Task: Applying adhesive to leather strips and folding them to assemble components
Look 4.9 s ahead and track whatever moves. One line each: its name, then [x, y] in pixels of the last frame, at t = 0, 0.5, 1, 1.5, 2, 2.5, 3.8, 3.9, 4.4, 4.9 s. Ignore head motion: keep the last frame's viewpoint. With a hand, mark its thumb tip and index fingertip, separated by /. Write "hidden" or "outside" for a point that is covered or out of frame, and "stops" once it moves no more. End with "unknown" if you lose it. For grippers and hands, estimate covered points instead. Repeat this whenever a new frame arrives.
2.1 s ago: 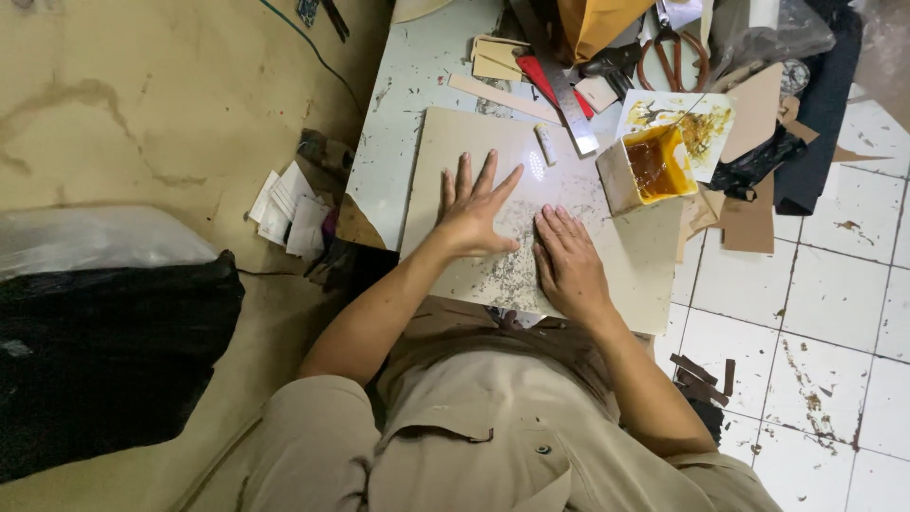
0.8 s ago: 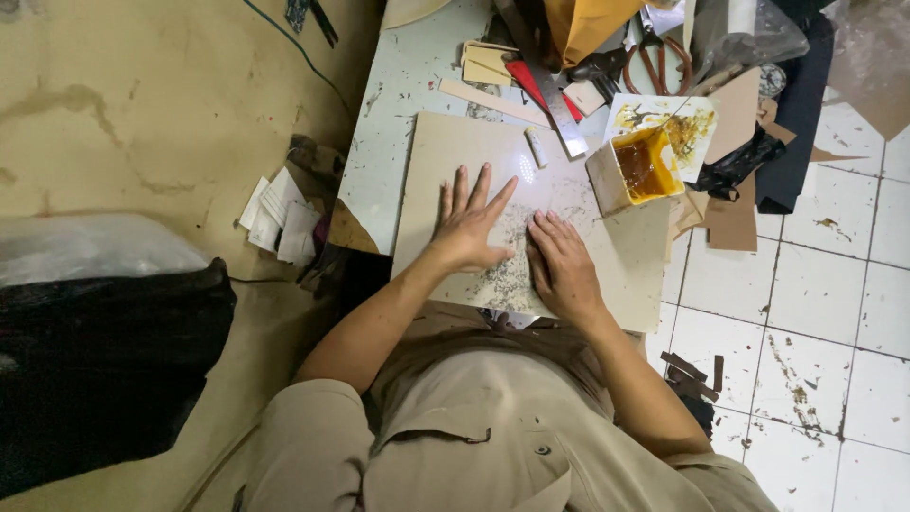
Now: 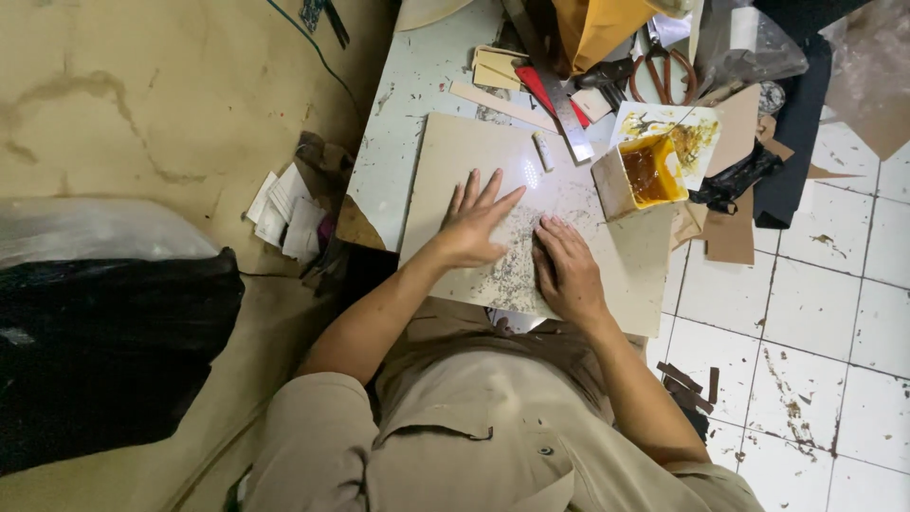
narrow beige leather strap: [499, 51] [499, 51] [519, 46] [566, 211] [603, 232] [607, 226] [551, 231] [550, 230] [550, 221] [554, 222]
beige leather tag with window: [591, 104] [591, 104] [591, 104] [591, 104] [591, 104] [611, 119] [526, 213] [525, 218] [529, 216] [536, 217]
left hand: [503, 249]/[520, 187] [483, 76]/[475, 67] [478, 47]/[479, 46] [550, 186]/[542, 186] [609, 125]/[590, 120] [610, 137]/[589, 131] [509, 238]/[510, 189] [510, 238]/[514, 191] [521, 222]/[525, 204] [524, 215]/[525, 207]
right hand: [534, 252]/[534, 228] [537, 252]/[540, 229] [543, 248]/[547, 227] [547, 237]/[565, 196] [594, 224]/[585, 208] [593, 227]/[582, 211] [549, 226]/[537, 213] [549, 223]/[534, 218] [552, 224]/[533, 236] [556, 225]/[538, 226]

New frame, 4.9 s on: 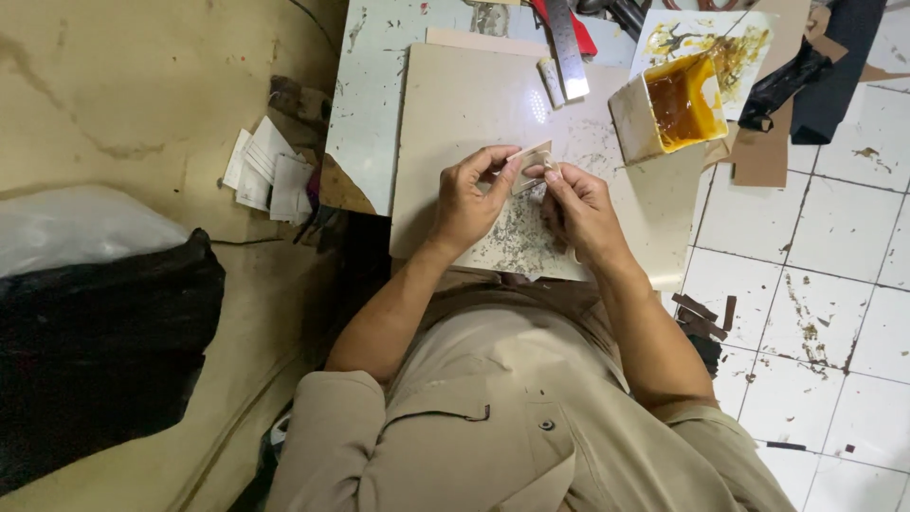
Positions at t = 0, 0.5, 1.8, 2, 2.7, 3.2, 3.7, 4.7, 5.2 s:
narrow beige leather strap: [550, 174] [563, 207] [539, 172] [541, 167] [538, 167] [544, 184] [550, 201] [590, 153] [615, 158]
beige leather tag with window: [530, 166] [526, 162] [535, 157] [536, 152] [530, 156] [532, 152] [528, 154] [504, 159] [513, 168]
left hand: [518, 163]/[519, 152] [509, 156]/[513, 147] [523, 165]/[522, 156] [520, 166]/[520, 158] [522, 173]/[521, 167] [518, 183]/[521, 176] [511, 166]/[513, 162] [479, 157]/[473, 145] [495, 167]/[492, 147]
right hand: [556, 172]/[535, 173] [566, 167]/[529, 168] [553, 169]/[545, 178] [556, 167]/[548, 177] [543, 170]/[542, 177] [542, 170]/[540, 177] [549, 175]/[540, 170] [609, 136]/[609, 119] [602, 156]/[583, 137]

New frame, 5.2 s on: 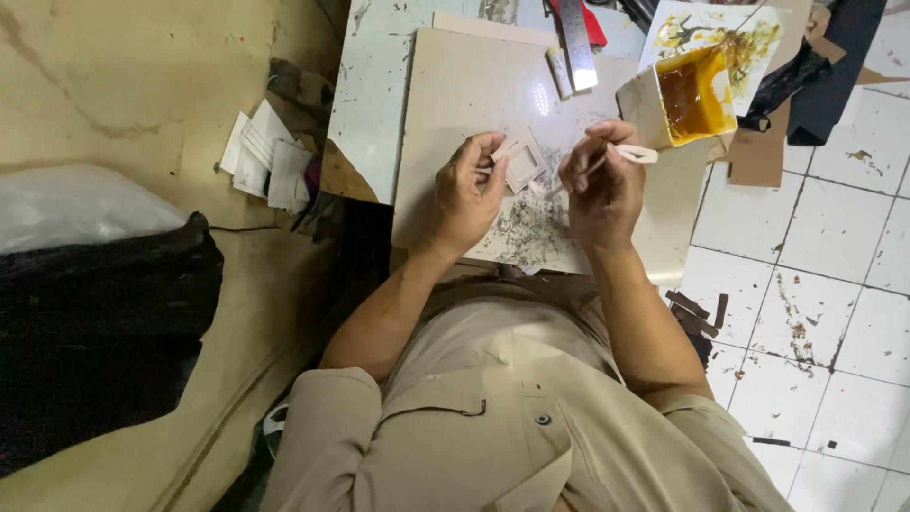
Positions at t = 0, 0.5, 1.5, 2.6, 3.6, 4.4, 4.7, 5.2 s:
narrow beige leather strap: [626, 152] [548, 177] [541, 173] [549, 181] hidden [551, 185] [560, 200] [545, 174]
beige leather tag with window: [520, 161] [524, 158] [530, 159] [532, 158] [544, 162] [540, 166] [541, 175] [538, 180]
left hand: [502, 159]/[500, 138] [508, 158]/[511, 137] [512, 163]/[518, 146] [517, 170]/[523, 156] [529, 189]/[537, 176] [531, 171]/[530, 169] [530, 173]/[523, 171] [518, 151]/[522, 155]
right hand: [613, 150]/[593, 130] [553, 175]/[533, 197] [551, 170]/[539, 189] [565, 166]/[544, 171] [545, 175]/[546, 185] [564, 155]/[556, 153] [557, 163]/[547, 167] [562, 163]/[549, 170]

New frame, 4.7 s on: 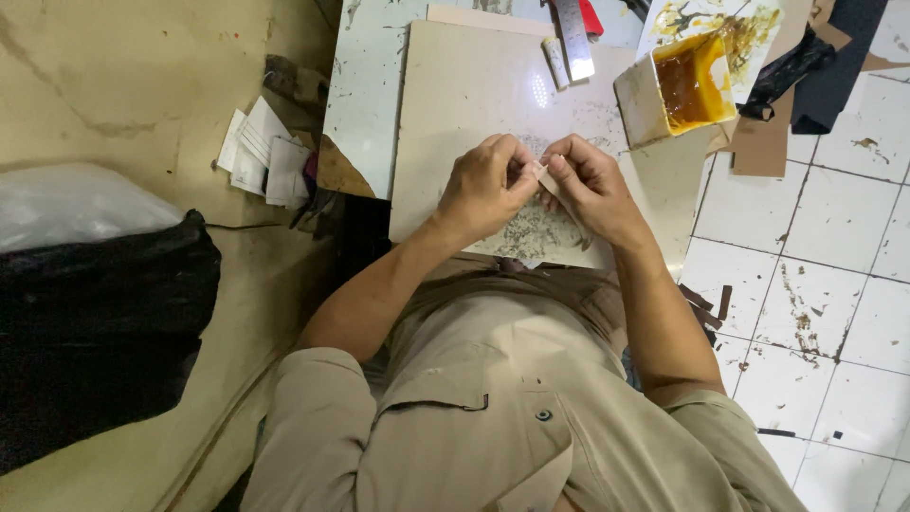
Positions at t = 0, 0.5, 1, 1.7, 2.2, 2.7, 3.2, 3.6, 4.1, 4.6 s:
narrow beige leather strap: [559, 196] [544, 171] [551, 185] [549, 171] [548, 168] [546, 168] [514, 144] [563, 139] [573, 125] [570, 124]
beige leather tag with window: [539, 172] [536, 176] [534, 165] [536, 167] [529, 173] [521, 178] [514, 184] [527, 195] [542, 208] [541, 213]
left hand: [528, 170]/[521, 168] [516, 148]/[520, 152] [522, 150]/[525, 157] [535, 162]/[539, 162] [536, 169]/[551, 155] [540, 161]/[544, 162] [482, 107]/[481, 113] [547, 184]/[538, 128] [550, 204]/[551, 182] [544, 211]/[541, 204]
right hand: [555, 159]/[545, 164] [561, 159]/[547, 166] [561, 172]/[554, 155] [552, 182]/[551, 187] [563, 176]/[557, 184] [543, 177]/[547, 155] [550, 191]/[547, 190] [534, 169]/[541, 171] [551, 131]/[558, 143] [554, 125]/[558, 144]

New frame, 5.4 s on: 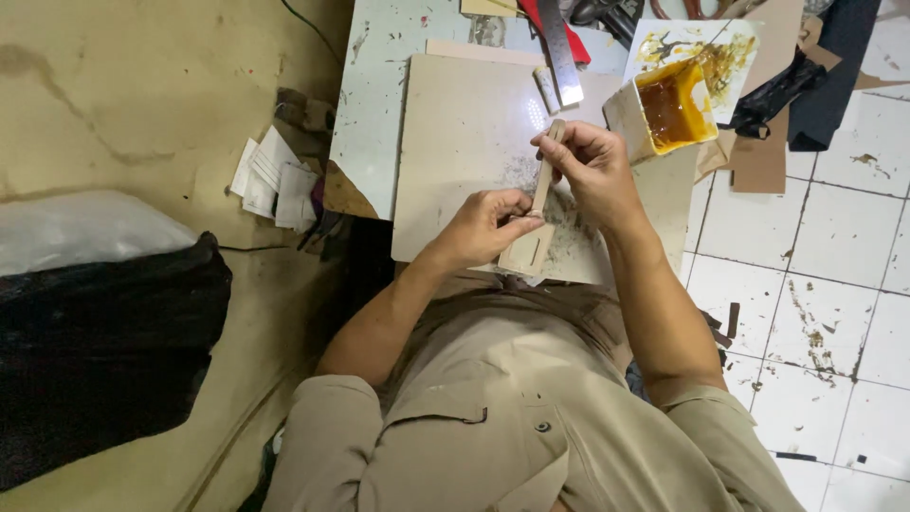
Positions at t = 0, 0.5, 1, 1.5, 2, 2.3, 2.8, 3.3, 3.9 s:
narrow beige leather strap: [546, 171] [499, 122] [480, 106] [491, 86] outside outside outside stops
beige leather tag with window: [528, 247] [522, 194] [510, 174] [515, 160] [532, 27] outside outside stops
plain yellow-beige leather rectangle: [488, 6] [488, 6] [488, 6] [488, 6] [488, 6] [488, 6] [488, 6] outside [475, 36]
left hand: [537, 227]/[533, 217] [514, 141]/[513, 154] [493, 117]/[497, 133] [507, 110]/[508, 102] outside outside outside outside [451, 45]/[442, 38]
right hand: [537, 137]/[544, 156] [538, 183]/[525, 172] [537, 173]/[530, 186] [551, 155]/[536, 166] [553, 152]/[545, 155] [554, 150]/[547, 154] [554, 153]/[548, 159] stops

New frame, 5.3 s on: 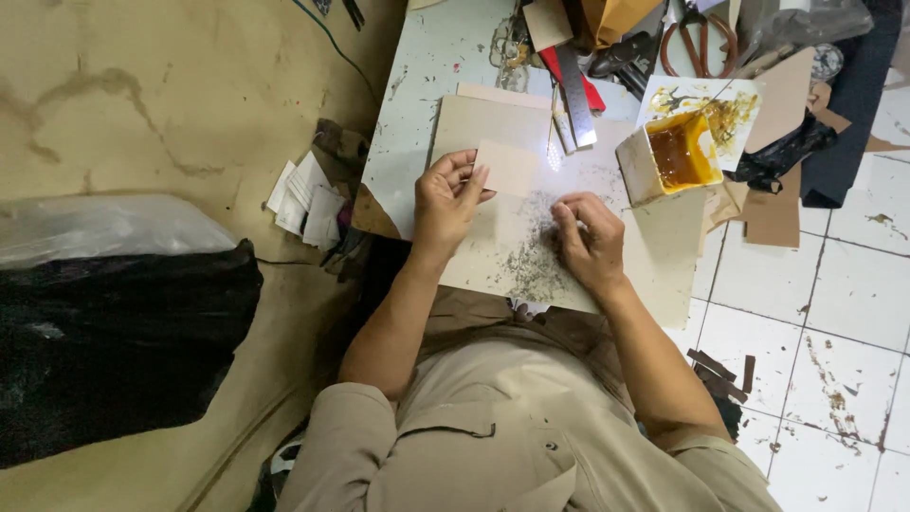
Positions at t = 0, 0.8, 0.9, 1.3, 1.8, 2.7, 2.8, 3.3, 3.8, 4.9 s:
plain yellow-beige leather rectangle: [506, 168] [506, 58] [500, 71] [500, 71] [500, 71] [500, 71] [500, 71] [500, 71] [500, 71] hidden
left hand: [483, 167]/[478, 152] [491, 55]/[466, 35] [496, 73]/[491, 70] [519, 193]/[525, 172] [525, 253]/[548, 219] [518, 246]/[559, 228] [545, 289]/[575, 262] [644, 396]/[645, 396] [656, 431]/[637, 432] [616, 390]/[616, 366]
right hand: [557, 203]/[557, 216] [558, 203]/[555, 209] [563, 199]/[556, 205] [558, 204]/[549, 173] [542, 245]/[512, 167] [523, 359]/[529, 286] [533, 363]/[531, 292] [677, 386]/[666, 372] [584, 438]/[577, 438] [551, 397]/[555, 388]

